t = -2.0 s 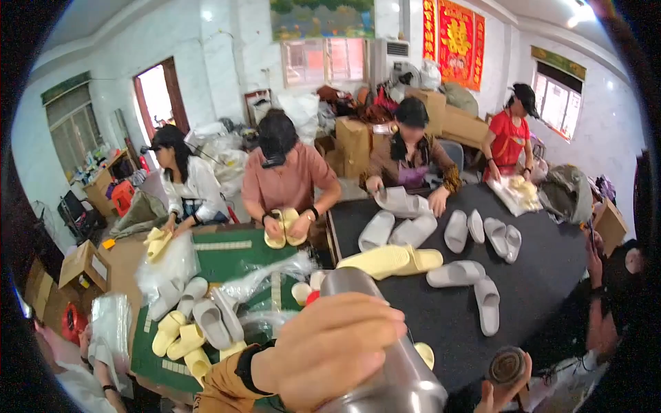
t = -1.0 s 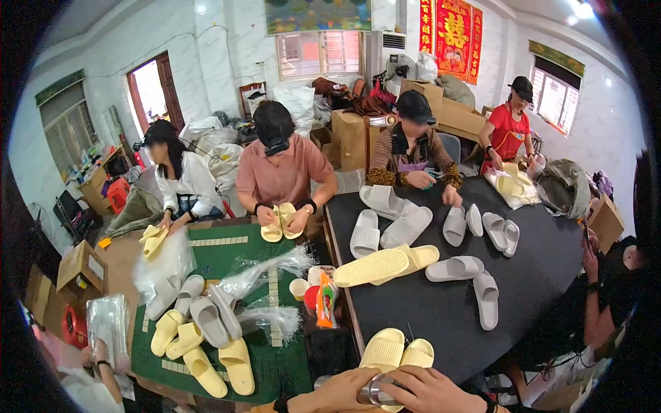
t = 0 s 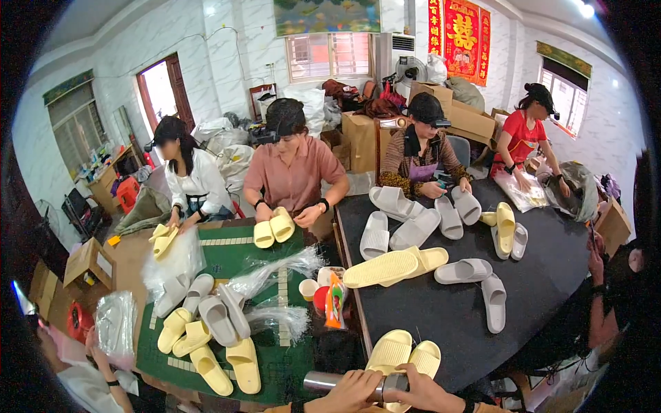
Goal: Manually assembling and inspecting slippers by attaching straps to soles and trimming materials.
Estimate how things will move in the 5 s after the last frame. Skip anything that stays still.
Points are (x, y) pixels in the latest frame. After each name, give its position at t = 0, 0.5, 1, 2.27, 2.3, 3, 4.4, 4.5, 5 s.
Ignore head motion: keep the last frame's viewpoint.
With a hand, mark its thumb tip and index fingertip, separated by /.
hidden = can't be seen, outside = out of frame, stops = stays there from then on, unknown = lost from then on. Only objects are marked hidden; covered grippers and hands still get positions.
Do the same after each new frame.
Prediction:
steel thermos bottle: (341, 383) (338, 392) (335, 393) (332, 381) (330, 382) (337, 389) (311, 322) (319, 322) (324, 318)
grey thermos lid: (393, 387) (382, 397) (378, 399) (378, 388) (376, 387) (384, 394) (312, 316) (320, 317) (325, 314)
left hand: (375, 402)/(380, 374) (363, 408)/(373, 380) outside/(372, 383) (357, 401)/(366, 376) (357, 402)/(364, 375) (353, 404)/(371, 382) (326, 329)/(316, 317) (334, 329)/(327, 318) (338, 326)/(325, 311)
right hand: (389, 393)/(398, 368) (391, 408)/(375, 388) (390, 411)/(373, 399) (387, 396)/(392, 376) (387, 398)/(394, 374) (377, 409)/(385, 384) (395, 392)/(383, 393) (398, 393)/(386, 392) (404, 393)/(393, 392)

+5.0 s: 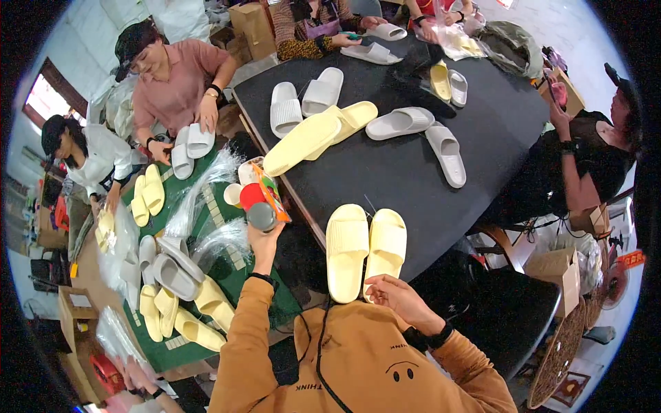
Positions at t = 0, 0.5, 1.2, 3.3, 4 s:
steel thermos bottle: (262, 221) (274, 207) stops
grey thermos lid: (261, 216) (272, 202) stops
long needle with clear thread: (369, 202) (369, 202) (375, 205) (348, 204) (363, 212)
left hand: (282, 222)/(263, 211) (288, 213)/(266, 199) (306, 247)/(308, 244) (355, 260)/(356, 251) (347, 259)/(351, 251)
right hand: (380, 281)/(368, 283) (383, 279)/(371, 281) (385, 215)/(383, 210) (353, 204)/(351, 205) (366, 213)/(366, 213)

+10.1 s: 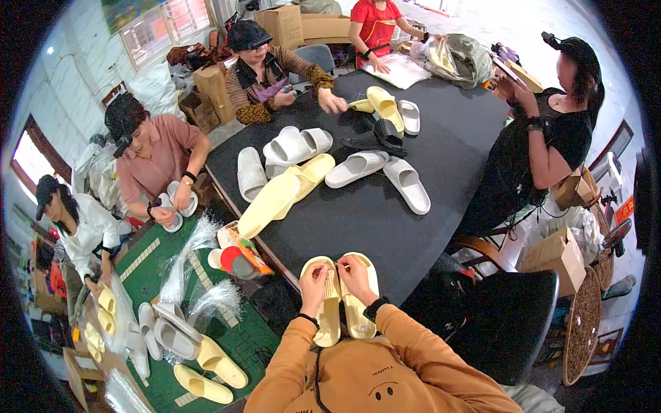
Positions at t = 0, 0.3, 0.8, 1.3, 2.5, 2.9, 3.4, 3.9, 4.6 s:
right hand: (339, 264)/(341, 263) (341, 263)/(343, 261) (340, 263)/(342, 262) (341, 262)/(343, 261) (333, 267)/(332, 260) (332, 268)/(333, 265) (346, 255)/(340, 250) (516, 400)/(527, 396) (379, 381)/(346, 369)

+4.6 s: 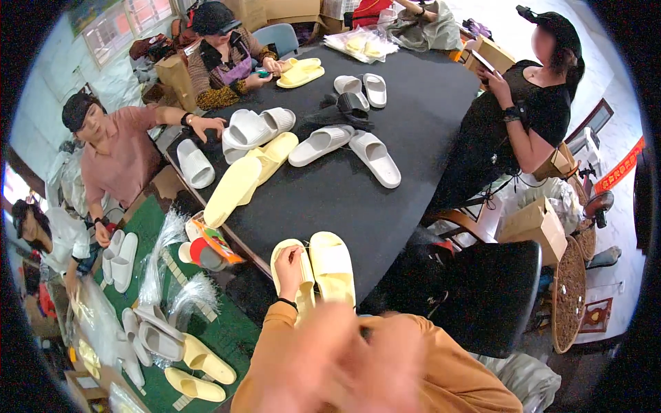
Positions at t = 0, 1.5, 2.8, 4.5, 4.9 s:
left hand: (299, 250)/(298, 249) (296, 247)/(296, 249) (299, 250)/(299, 249) (295, 252)/(296, 246) (295, 250)/(290, 237)
right hand: (345, 397)/(300, 387) (319, 241)/(318, 240) (310, 248)/(311, 245) (303, 251)/(303, 249) (302, 252)/(302, 246)

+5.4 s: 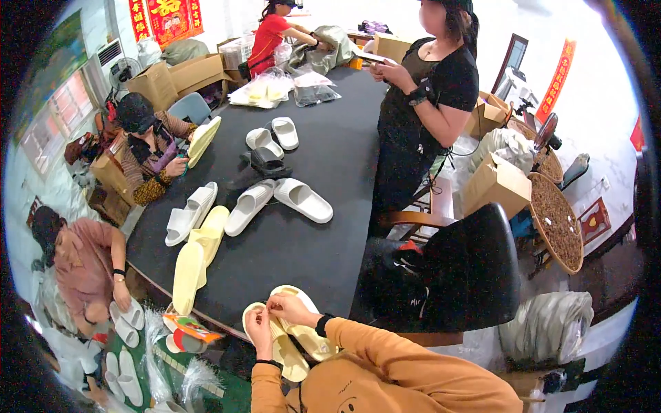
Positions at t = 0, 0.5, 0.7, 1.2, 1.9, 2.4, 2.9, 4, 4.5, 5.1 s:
long needle with clear thread: (266, 307) (264, 308) (264, 307) (265, 308) (265, 307) (265, 307) (265, 306) (278, 264) (326, 235) (309, 236)
right hand: (270, 309)/(271, 305) (270, 309)/(269, 306) (269, 310)/(269, 306) (270, 311)/(270, 307) (269, 310)/(270, 307) (270, 309)/(269, 306) (271, 305)/(271, 304) (284, 274)/(283, 275) (325, 247)/(323, 248) (319, 235)/(318, 232)

